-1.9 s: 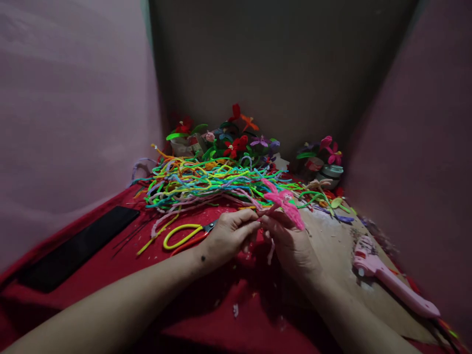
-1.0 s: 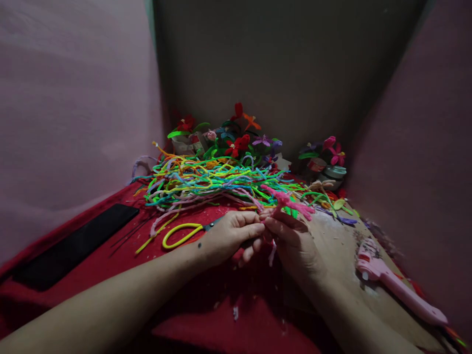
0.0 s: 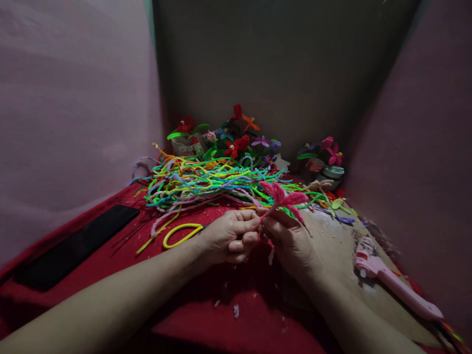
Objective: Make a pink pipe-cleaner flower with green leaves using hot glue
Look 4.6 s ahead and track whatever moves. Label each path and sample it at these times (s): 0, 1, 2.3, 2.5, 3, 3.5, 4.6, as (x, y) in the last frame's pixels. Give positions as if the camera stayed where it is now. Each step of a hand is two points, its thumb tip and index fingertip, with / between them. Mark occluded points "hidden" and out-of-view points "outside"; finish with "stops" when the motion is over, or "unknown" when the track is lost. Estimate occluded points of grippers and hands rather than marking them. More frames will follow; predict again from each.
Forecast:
left hand: (261, 221)/(261, 226) (263, 227)/(263, 237) (264, 218)/(261, 231) (262, 221)/(263, 233) (265, 225)/(263, 232) (259, 218)/(259, 227) (259, 225)/(260, 232)

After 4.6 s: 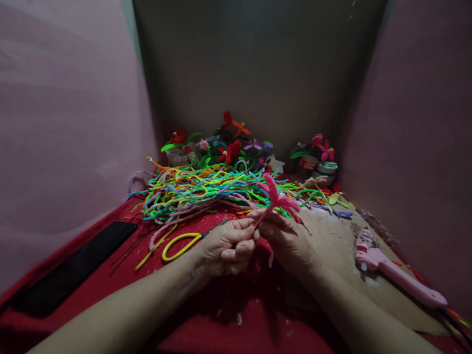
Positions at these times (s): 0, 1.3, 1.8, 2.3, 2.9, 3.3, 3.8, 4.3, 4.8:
pink pipe-cleaner flower: (275, 200) (278, 209) (276, 203) (279, 201) (274, 206) (268, 204) (277, 202) (276, 201) (275, 196)
left hand: (255, 229)/(256, 235) (258, 233)/(256, 240) (257, 231)/(260, 239) (262, 227)/(266, 230) (261, 225)/(260, 236) (250, 233)/(252, 246) (263, 234)/(265, 228) (262, 228)/(262, 235) (259, 224)/(264, 222)
right hand: (260, 227)/(256, 217) (263, 222)/(262, 218) (259, 226)/(252, 223) (262, 220)/(257, 224) (259, 224)/(251, 220) (257, 230)/(248, 235) (265, 220)/(255, 220) (262, 220)/(252, 218) (262, 224)/(252, 215)

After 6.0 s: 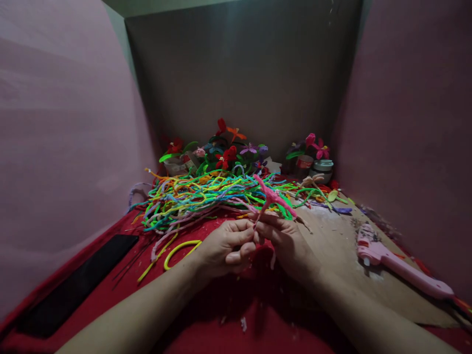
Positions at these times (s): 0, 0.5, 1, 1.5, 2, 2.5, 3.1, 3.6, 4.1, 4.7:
pink pipe-cleaner flower: (270, 197) (270, 198) (268, 198) (272, 201) (277, 206) (271, 198) (271, 200) (275, 201) stops
right hand: (258, 226)/(250, 220) (259, 229)/(255, 224) (258, 226)/(252, 222) (261, 231)/(255, 234) (257, 226)/(258, 229) (258, 229)/(256, 222) (261, 228)/(257, 226) stops

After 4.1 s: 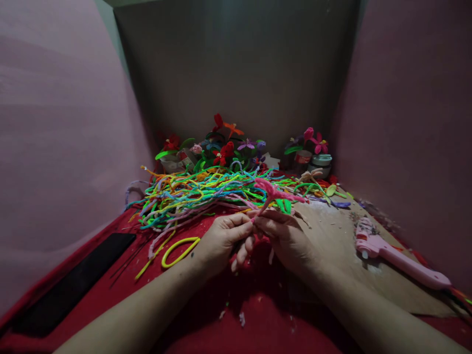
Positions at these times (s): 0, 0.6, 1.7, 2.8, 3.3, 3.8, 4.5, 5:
right hand: (259, 221)/(254, 220) (258, 221)/(251, 221) (260, 215)/(259, 218) (258, 220)/(257, 221) (268, 208)/(254, 222) (257, 221)/(254, 222) (260, 218)/(252, 219) (265, 212)/(252, 225)

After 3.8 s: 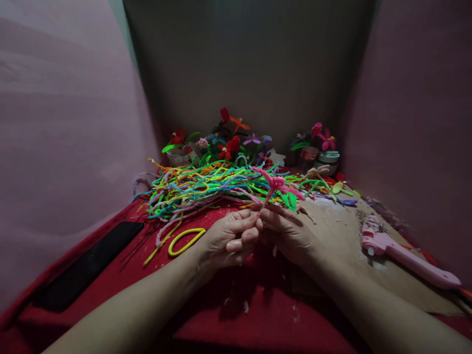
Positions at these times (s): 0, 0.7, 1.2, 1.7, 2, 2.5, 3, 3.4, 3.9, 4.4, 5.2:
pink pipe-cleaner flower: (274, 186) (275, 187) (270, 187) (277, 190) (285, 193) (277, 187) (278, 186) (278, 189) (274, 185) (273, 186) (282, 191)
left hand: (259, 217)/(260, 224) (260, 213)/(258, 223) (256, 210)/(258, 219) (260, 214)/(266, 217) (262, 220)/(262, 226) (260, 214)/(257, 223) (256, 217)/(265, 220) (258, 216)/(260, 223) (258, 212)/(257, 221) (257, 213)/(257, 220) (256, 220)/(261, 213)
right hand: (263, 212)/(259, 213) (265, 210)/(257, 211) (272, 203)/(257, 217) unknown

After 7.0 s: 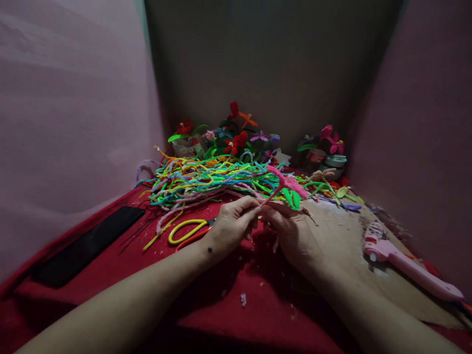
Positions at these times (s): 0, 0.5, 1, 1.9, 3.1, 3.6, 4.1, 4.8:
pink pipe-cleaner flower: (284, 183) (282, 181) (291, 187) (289, 183) (292, 182) (291, 183) (291, 180) (297, 182)

